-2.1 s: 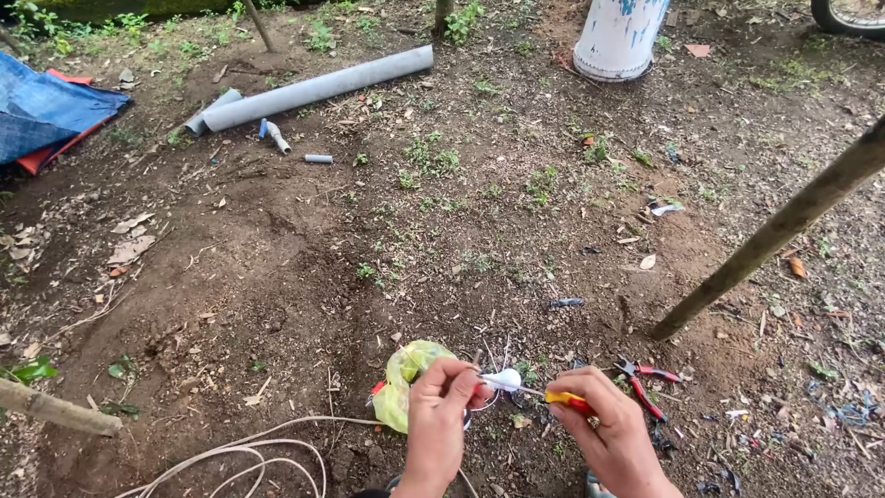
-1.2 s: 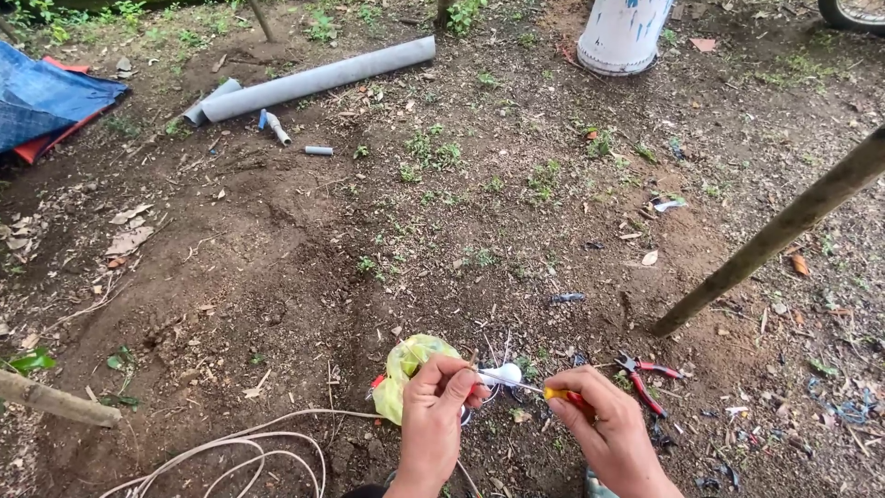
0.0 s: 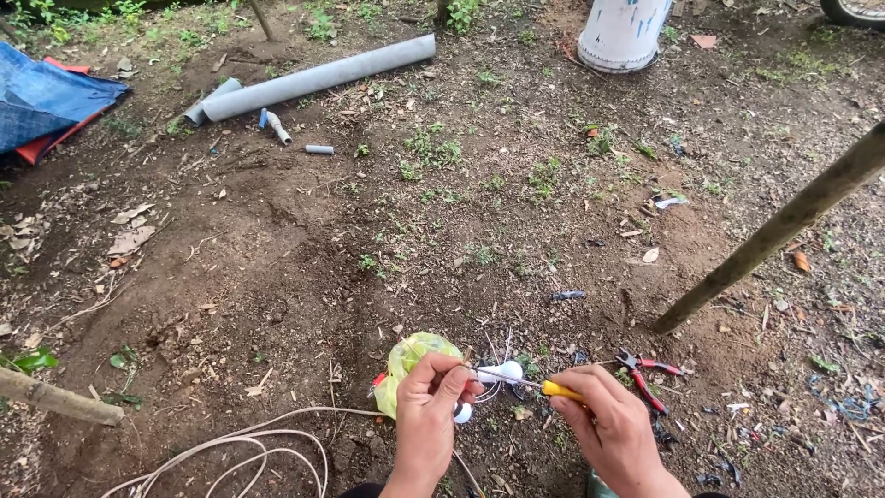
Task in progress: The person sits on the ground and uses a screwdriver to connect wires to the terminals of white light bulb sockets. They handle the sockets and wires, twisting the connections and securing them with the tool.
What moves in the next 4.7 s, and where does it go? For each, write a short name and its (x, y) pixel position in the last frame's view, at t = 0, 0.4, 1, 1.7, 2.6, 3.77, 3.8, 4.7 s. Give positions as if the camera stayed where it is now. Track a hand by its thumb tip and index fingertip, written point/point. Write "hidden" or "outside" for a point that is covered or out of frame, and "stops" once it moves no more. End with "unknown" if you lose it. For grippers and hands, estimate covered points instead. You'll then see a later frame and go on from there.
yellow and red screwdriver: (553, 389) (552, 386) (552, 393) (548, 401) (545, 402) (531, 415) (536, 416) (526, 420)
right hand: (553, 400)/(553, 380) (556, 396)/(553, 378) (546, 407)/(549, 369) (548, 411)/(554, 395) (547, 407)/(543, 380) (532, 421)/(523, 413) (535, 416)/(528, 397) (511, 422)/(514, 435)

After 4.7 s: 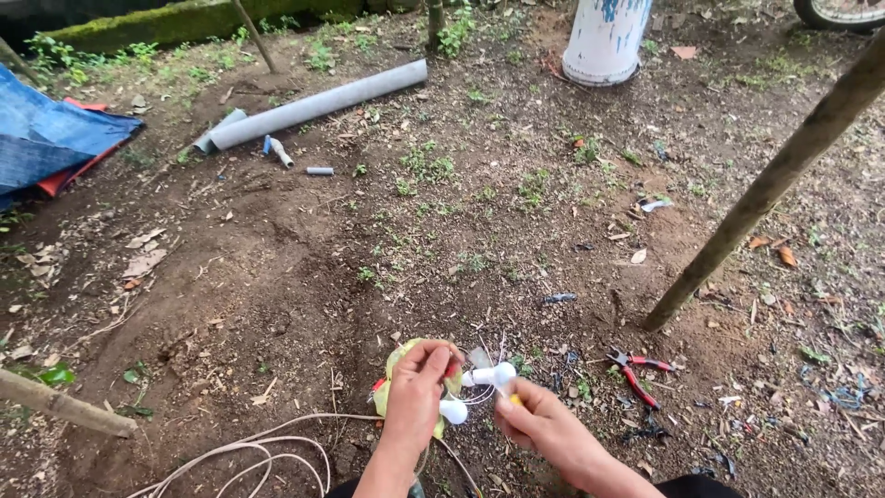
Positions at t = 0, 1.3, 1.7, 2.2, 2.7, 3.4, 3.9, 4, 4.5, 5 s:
yellow and red screwdriver: (513, 400) (494, 352) (503, 342) (496, 337) (511, 339) (512, 343) (513, 343) (512, 343) (513, 344) (519, 344)
beige cable with red and green wire ends: (448, 368) (457, 355) (465, 345) (466, 322) (482, 333) (479, 345) (479, 345) (479, 345) (479, 346) (489, 349)
yellow plastic bag of parts: (396, 376) (396, 376) (396, 376) (396, 376) (396, 376) (396, 376) (412, 360) (411, 360) (409, 356) (405, 356)
left hand: (446, 351)/(456, 350) (456, 363)/(452, 357) (460, 355)/(455, 344) (467, 321)/(450, 320) (399, 369)/(401, 369) (410, 417)/(421, 402) (405, 402)/(409, 389) (415, 394)/(418, 381) (417, 368)/(427, 368) (432, 351)/(436, 363)
right hand: (499, 402)/(502, 414) (476, 361)/(477, 360) (481, 348)/(484, 359) (472, 338)/(466, 339) (489, 335)/(479, 341) (489, 346)/(477, 348) (490, 347)/(477, 349) (490, 347)/(476, 349) (491, 348)/(478, 350) (501, 348)/(491, 355)

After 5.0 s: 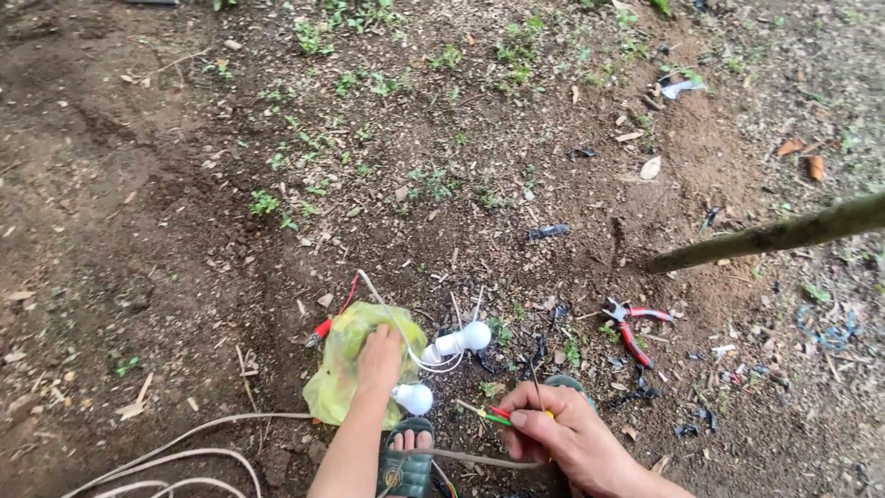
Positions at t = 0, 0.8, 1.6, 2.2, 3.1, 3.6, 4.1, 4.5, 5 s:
yellow and red screwdriver: (546, 414) (561, 424) outside outside outside outside outside outside outside
beige cable with red and green wire ends: (498, 416) (515, 427) outside outside outside outside outside outside outside
yellow plastic bag of parts: (359, 362) (361, 357) outside stops
left hand: (394, 331)/(399, 340) (383, 341)/(386, 347) outside outside outside outside outside outside outside
right hand: (517, 418)/(502, 428) (528, 426)/(524, 439) outside outside outside outside outside outside outside

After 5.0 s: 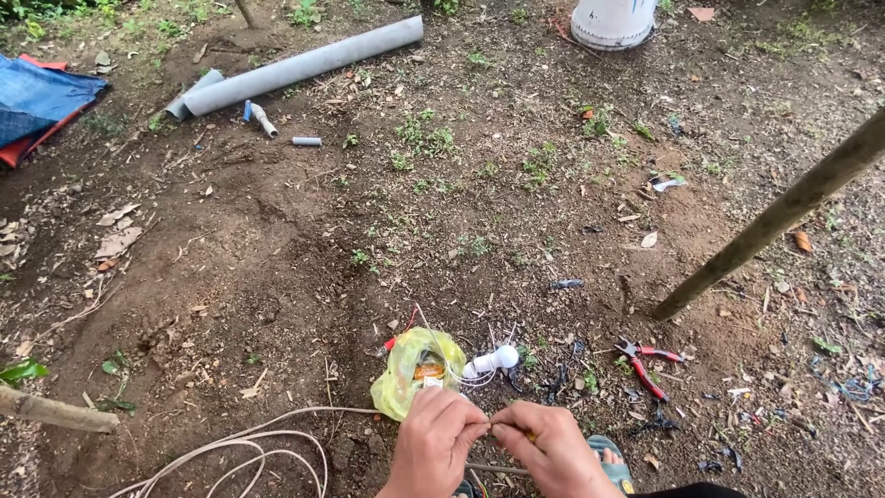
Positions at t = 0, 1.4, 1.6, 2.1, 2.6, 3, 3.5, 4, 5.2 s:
yellow and red screwdriver: (531, 437) (545, 422) (548, 429) (536, 430) (533, 426) (532, 427) (533, 419) (541, 403) (534, 393)
beige cable with red and green wire ends: (489, 426) (504, 393) (497, 395) (495, 397) (494, 390) (495, 387) (486, 387) (452, 376) (447, 368)
small brass terminal pin: hidden (508, 382) (507, 386) (513, 390) (519, 384) (521, 381) (514, 370) (466, 361) (459, 348)
left hand: (490, 422)/(478, 430) (500, 403)/(507, 407) (504, 407)/(510, 402) (513, 405)/(513, 405) (513, 398)/(516, 396) (513, 396)/(517, 390) (503, 390)/(510, 390) (472, 373)/(477, 374) (455, 365)/(456, 360)
right hand: (498, 437)/(494, 438) (517, 380)/(510, 388) (515, 382)/(510, 394) (519, 382)/(512, 389) (524, 379)/(510, 382) (525, 380)/(515, 380) (516, 381)/(507, 359) (533, 415)/(514, 377) (538, 400)/(533, 379)

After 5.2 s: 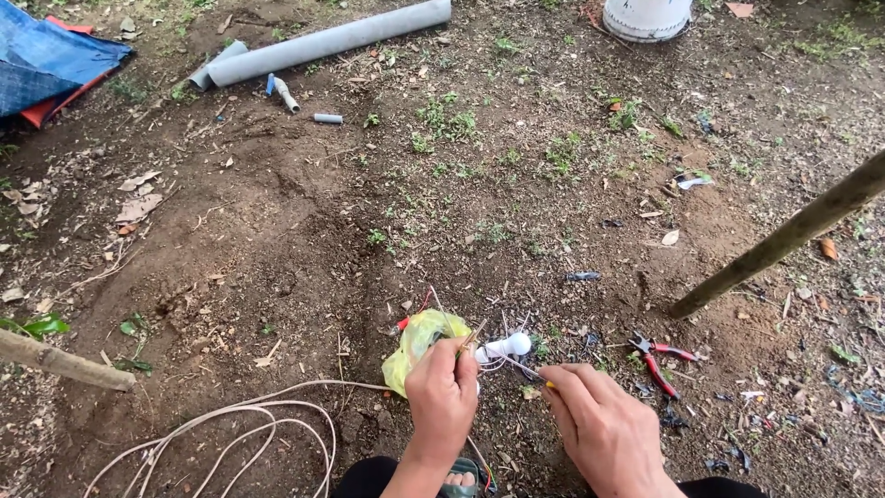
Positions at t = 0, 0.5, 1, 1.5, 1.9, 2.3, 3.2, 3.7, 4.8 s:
beige cable with red and green wire ends: (460, 353) (454, 347) (451, 347) (452, 347) (450, 347) (449, 344) (509, 379) (509, 373) (446, 341)
small brass terminal pin: (474, 333) (467, 329) (465, 329) (467, 329) (469, 328) (471, 331) (528, 376) (523, 374) (466, 326)
left hand: (469, 351)/(471, 346) (465, 346)/(465, 339) (458, 348)/(461, 340) (459, 347)/(462, 341) (459, 348)/(462, 339) (463, 348)/(470, 344) (522, 388)/(527, 390) (522, 381)/(526, 387) (460, 339)/(468, 343)
right hand: (551, 390)/(547, 369) (545, 392)/(550, 362) (542, 393)/(548, 368) (547, 390)/(547, 373) (538, 390)/(537, 371) (547, 384)/(548, 376) (529, 385)/(532, 390) (528, 388)/(522, 369) (531, 387)/(526, 360)

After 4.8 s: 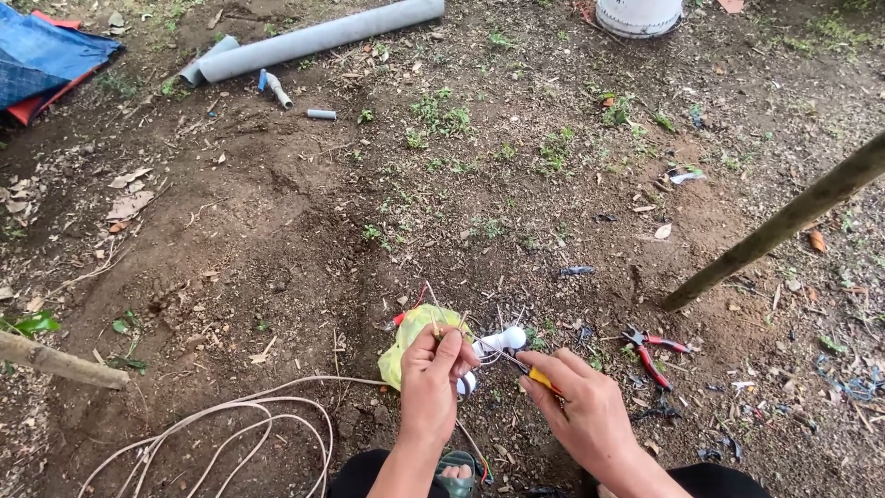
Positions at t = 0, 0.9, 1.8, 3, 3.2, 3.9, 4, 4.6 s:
yellow and red screwdriver: (541, 378) (537, 376) (539, 371) (532, 374) (523, 367) (519, 375) (524, 387) (529, 406)
right hand: (526, 381)/(522, 354) (528, 381)/(520, 345) (533, 380)/(535, 345) (533, 375)/(530, 354) (532, 375)/(529, 355) (523, 391)/(516, 371) (525, 397)/(507, 393) (521, 394)/(496, 397)

